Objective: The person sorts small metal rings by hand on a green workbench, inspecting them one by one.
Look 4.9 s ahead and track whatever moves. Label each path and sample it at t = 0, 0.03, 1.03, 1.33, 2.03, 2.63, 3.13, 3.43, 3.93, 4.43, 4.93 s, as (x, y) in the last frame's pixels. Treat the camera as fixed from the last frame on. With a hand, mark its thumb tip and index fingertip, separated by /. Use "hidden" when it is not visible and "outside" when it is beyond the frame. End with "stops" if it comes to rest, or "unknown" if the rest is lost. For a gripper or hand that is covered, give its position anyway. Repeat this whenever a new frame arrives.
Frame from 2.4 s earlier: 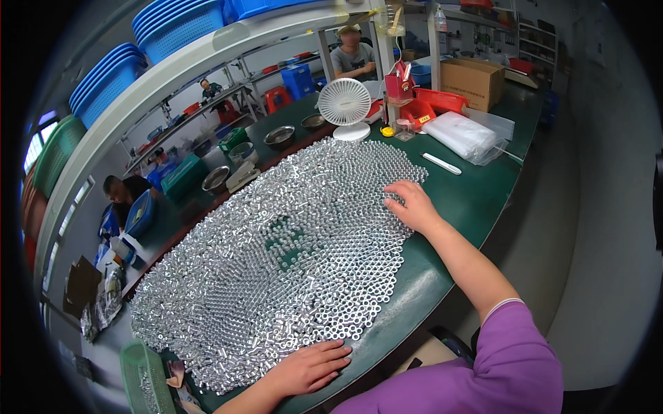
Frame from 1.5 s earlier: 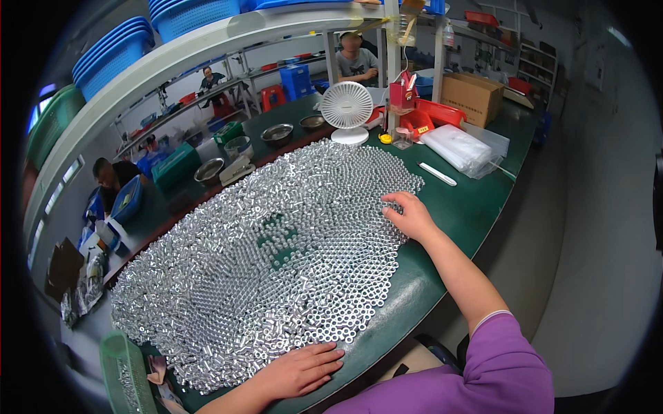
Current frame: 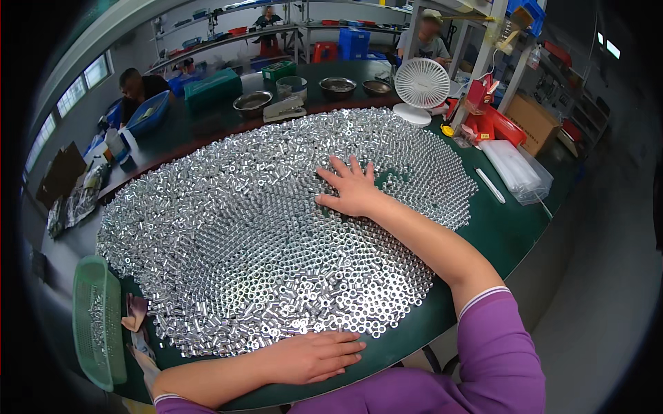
bunch of small silver metal rings: (357, 197) (355, 194) (355, 185) (363, 183) (361, 187) (356, 185) (362, 180) (349, 185) (355, 182) (355, 186) (340, 193)
right hand: (313, 202)/(317, 171) (311, 200)/(313, 168) (317, 189)/(320, 160) (328, 184)/(334, 155) (321, 188)/(333, 159) (323, 190)/(331, 160) (328, 181)/(342, 151) (317, 189)/(330, 155) (323, 186)/(337, 152) (327, 188)/(340, 157) (330, 168)/(330, 164)

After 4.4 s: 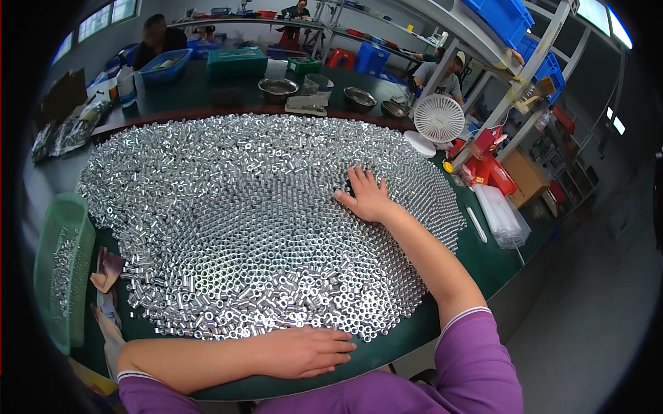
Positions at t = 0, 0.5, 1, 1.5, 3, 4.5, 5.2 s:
bunch of small silver metal rings: (365, 197) (347, 198) stops
right hand: (334, 192)/(351, 166) (340, 173)/(341, 170) (346, 174)/(346, 170) (342, 184)/(340, 180) (346, 186)/(344, 179) (354, 187)/(352, 183) (329, 179)/(328, 173)

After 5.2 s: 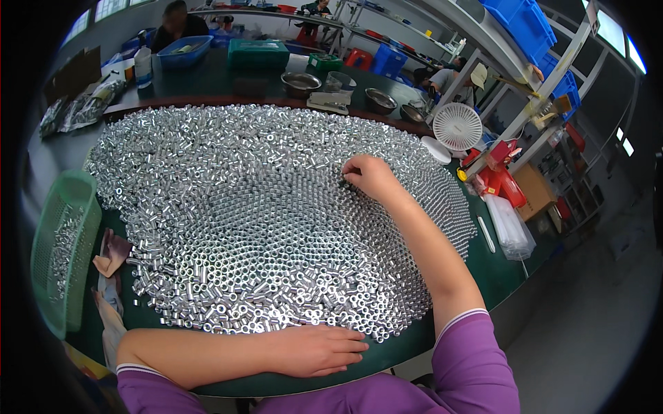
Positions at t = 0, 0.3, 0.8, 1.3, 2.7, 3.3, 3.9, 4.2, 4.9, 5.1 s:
bunch of small silver metal rings: (360, 197) (360, 197) (360, 197) (360, 197) (360, 197) (360, 197) (381, 201) (394, 193) (383, 199) (380, 200)
right hand: (347, 177)/(346, 172) (346, 183)/(345, 176) (351, 185)/(349, 178) (341, 183)/(340, 176) (368, 174)/(368, 167) (381, 173)/(376, 166) (351, 202)/(365, 176) (369, 186)/(384, 165) unknown

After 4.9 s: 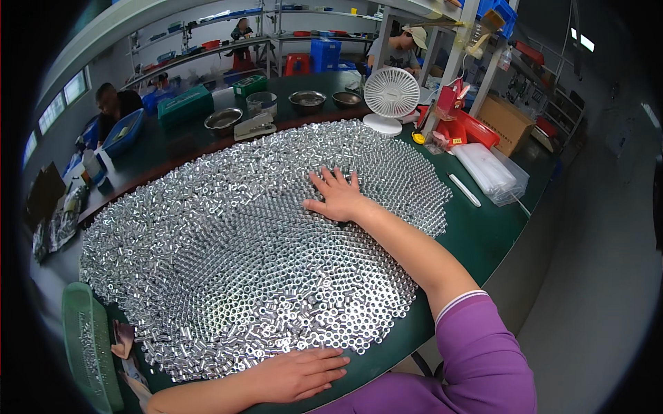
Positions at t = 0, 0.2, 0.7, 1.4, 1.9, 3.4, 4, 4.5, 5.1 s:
bunch of small silver metal rings: (333, 202) (332, 204) (338, 198) (335, 205) (327, 205) hidden (368, 204) stops

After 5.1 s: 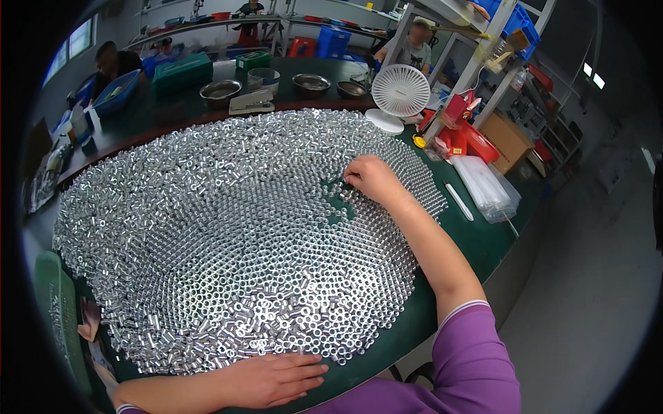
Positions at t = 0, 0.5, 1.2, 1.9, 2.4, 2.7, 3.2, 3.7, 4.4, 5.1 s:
right hand: (347, 180)/(348, 176) (346, 180)/(347, 178) (332, 180)/(335, 177) (328, 175)/(329, 171) (324, 169)/(324, 166) (323, 164)/(322, 161) (328, 172)/(329, 171) (325, 167)/(324, 163) (302, 177)/(301, 172) (347, 196)/(346, 190)

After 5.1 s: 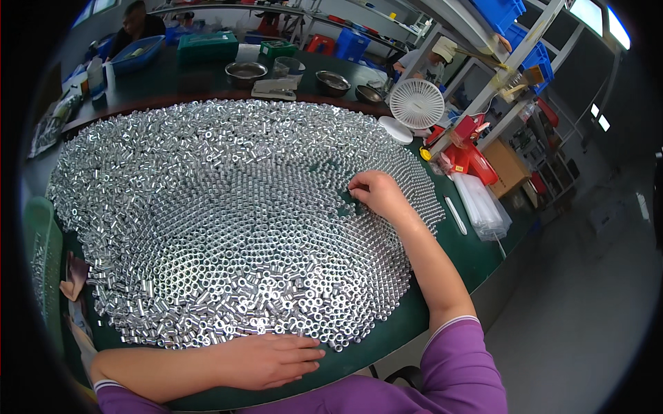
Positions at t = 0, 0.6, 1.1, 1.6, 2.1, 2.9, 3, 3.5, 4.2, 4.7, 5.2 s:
bunch of small silver metal rings: (359, 205) (359, 205) (386, 211) (381, 197) (389, 190) (391, 192) (391, 193) (392, 193) (394, 198) (385, 206) (383, 208)
left hand: (296, 381)/(317, 365) (296, 380)/(318, 366) (287, 378)/(308, 365) (279, 371)/(301, 365) (282, 367)/(301, 359) (341, 391)/(357, 353) (340, 393)/(358, 355) (342, 394)/(360, 358) (344, 391)/(365, 357) (351, 389)/(371, 351) unknown
right hand: (354, 193)/(354, 187) (386, 188)/(386, 178) (397, 235)/(408, 205) (402, 203)/(404, 188) (437, 206)/(438, 198) (418, 204)/(421, 202) (420, 202)/(424, 200) (418, 195)/(432, 189) (421, 192)/(427, 181) (357, 196)/(356, 192) (361, 195)/(358, 192)

